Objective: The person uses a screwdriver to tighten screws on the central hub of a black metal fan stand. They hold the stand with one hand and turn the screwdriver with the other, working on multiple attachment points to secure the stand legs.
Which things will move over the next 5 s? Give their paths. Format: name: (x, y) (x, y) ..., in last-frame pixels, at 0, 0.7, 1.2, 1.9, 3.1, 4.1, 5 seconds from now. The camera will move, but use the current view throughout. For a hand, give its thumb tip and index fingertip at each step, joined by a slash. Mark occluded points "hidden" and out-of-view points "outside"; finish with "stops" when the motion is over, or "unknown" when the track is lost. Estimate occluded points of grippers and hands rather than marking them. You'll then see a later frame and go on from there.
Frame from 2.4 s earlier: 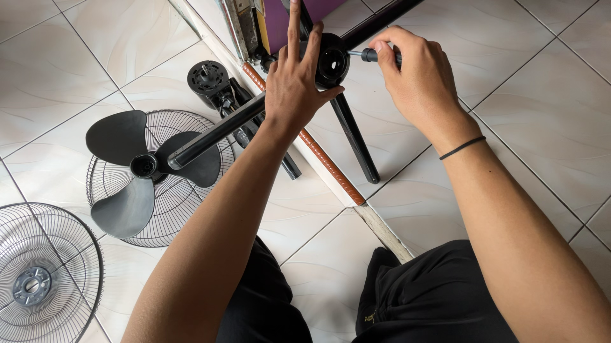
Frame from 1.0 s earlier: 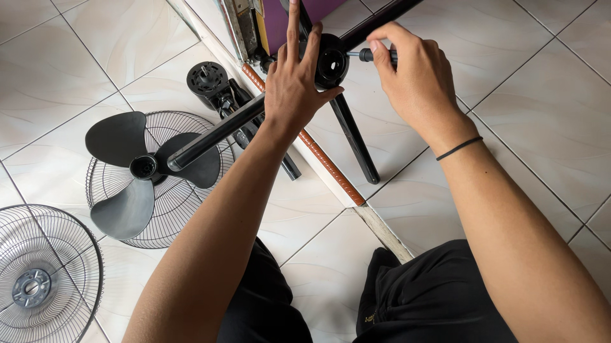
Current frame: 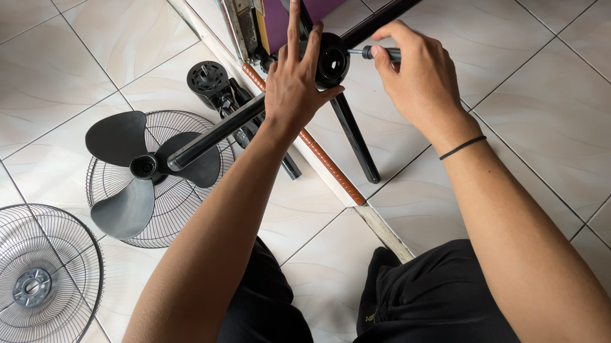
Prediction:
black-handled screwdriver: (377, 53) (377, 56) (376, 56) (377, 56) (375, 55) (366, 49) (362, 44)
right hand: (374, 48)/(380, 51) (372, 46)/(376, 57) (369, 47)/(376, 53) (370, 49)/(376, 56) (373, 44)/(376, 52) (359, 36)/(365, 44) (357, 30)/(366, 29)

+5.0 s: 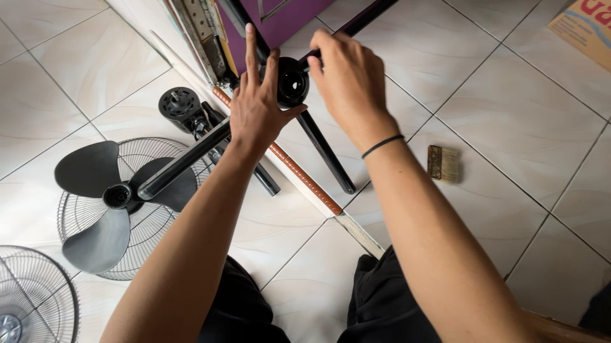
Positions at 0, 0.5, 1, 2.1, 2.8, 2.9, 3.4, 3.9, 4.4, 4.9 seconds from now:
black-handled screwdriver: (317, 65) (324, 66) (330, 72) (325, 67) (330, 69) (329, 68) (326, 67) (325, 67) (328, 68) (331, 75)
right hand: (310, 53)/(319, 51) (317, 59)/(323, 54) (324, 62)/(330, 69) (321, 66)/(324, 57) (325, 61)/(333, 62) (325, 62)/(329, 61) (322, 62)/(326, 56) (320, 66)/(323, 57) (324, 66)/(327, 61) (323, 74)/(326, 66)

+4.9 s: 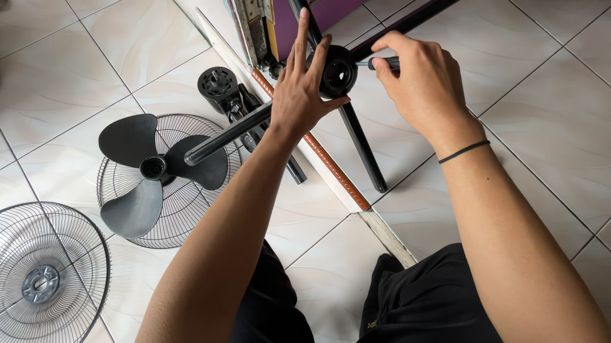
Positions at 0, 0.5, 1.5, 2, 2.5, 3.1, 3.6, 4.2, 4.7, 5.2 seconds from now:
black cross-shaped fan stand: (334, 72) (335, 73) (332, 76) (334, 93) (345, 128) (352, 139) (343, 134) (344, 123) (343, 111) (341, 113)
black-handled screwdriver: (384, 64) (379, 67) (373, 75) (377, 90) (410, 111) (407, 135) (388, 124) (387, 120) (363, 86) (348, 93)
left hand: (347, 101)/(329, 36) (346, 104)/(330, 39) (346, 106)/(327, 43) (345, 123)/(330, 65) (355, 158)/(340, 101) (353, 169)/(356, 113) (342, 160)/(348, 111) (344, 150)/(349, 100) (356, 129)/(332, 96) (352, 131)/(329, 99)
right hand: (376, 63)/(379, 54) (378, 63)/(382, 59) (368, 80)/(374, 73) (373, 101)/(383, 90) (406, 124)/(411, 113) (405, 147)/(412, 138) (386, 135)/(392, 129) (380, 125)/(392, 127) (364, 89)/(373, 92) (352, 95)/(363, 95)

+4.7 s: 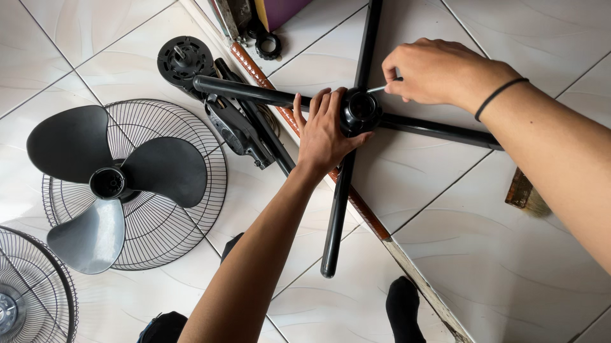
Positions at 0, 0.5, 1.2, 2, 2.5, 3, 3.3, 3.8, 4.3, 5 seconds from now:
black cross-shaped fan stand: (358, 112) (355, 115) (356, 121) (353, 120) (351, 123) stops
black-handled screwdriver: (390, 84) (367, 90) (369, 98) (362, 94) (358, 92) hidden hidden hidden (356, 93) (368, 87)
left hand: (373, 138)/(344, 90) (367, 140)/(340, 93) (362, 149)/(339, 100) (376, 147)/(337, 96) (371, 146)/(334, 102) stops
right hand: (391, 89)/(402, 92) (373, 94)/(387, 94) (377, 98)/(393, 103) (367, 97)/(379, 93) (363, 95)/(375, 93) (362, 101)/(370, 99) (360, 97)/(356, 86) (362, 87)/(369, 83) (355, 97)/(371, 92) (361, 82)/(381, 81)

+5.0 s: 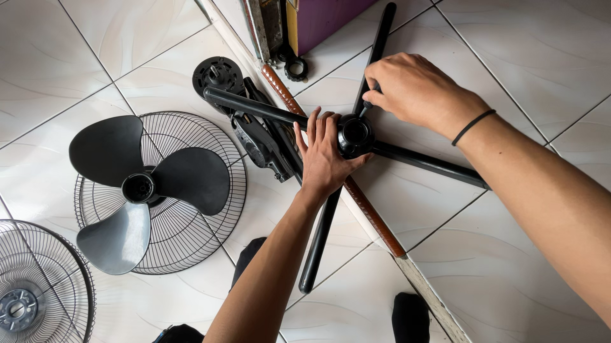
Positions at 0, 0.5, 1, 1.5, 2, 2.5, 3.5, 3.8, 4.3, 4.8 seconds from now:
black-handled screwdriver: (369, 101) (371, 111) (374, 105) (373, 108) (374, 108) (374, 104) (367, 114) (365, 107) hidden hidden
right hand: (363, 96)/(382, 96) (371, 103)/(397, 108) (363, 104)/(381, 101) (369, 101)/(388, 105) (375, 104)/(398, 110) (366, 103)/(382, 100) (372, 117)/(376, 116) (369, 114)/(370, 112) (353, 121)/(357, 120) (357, 120)/(364, 128)

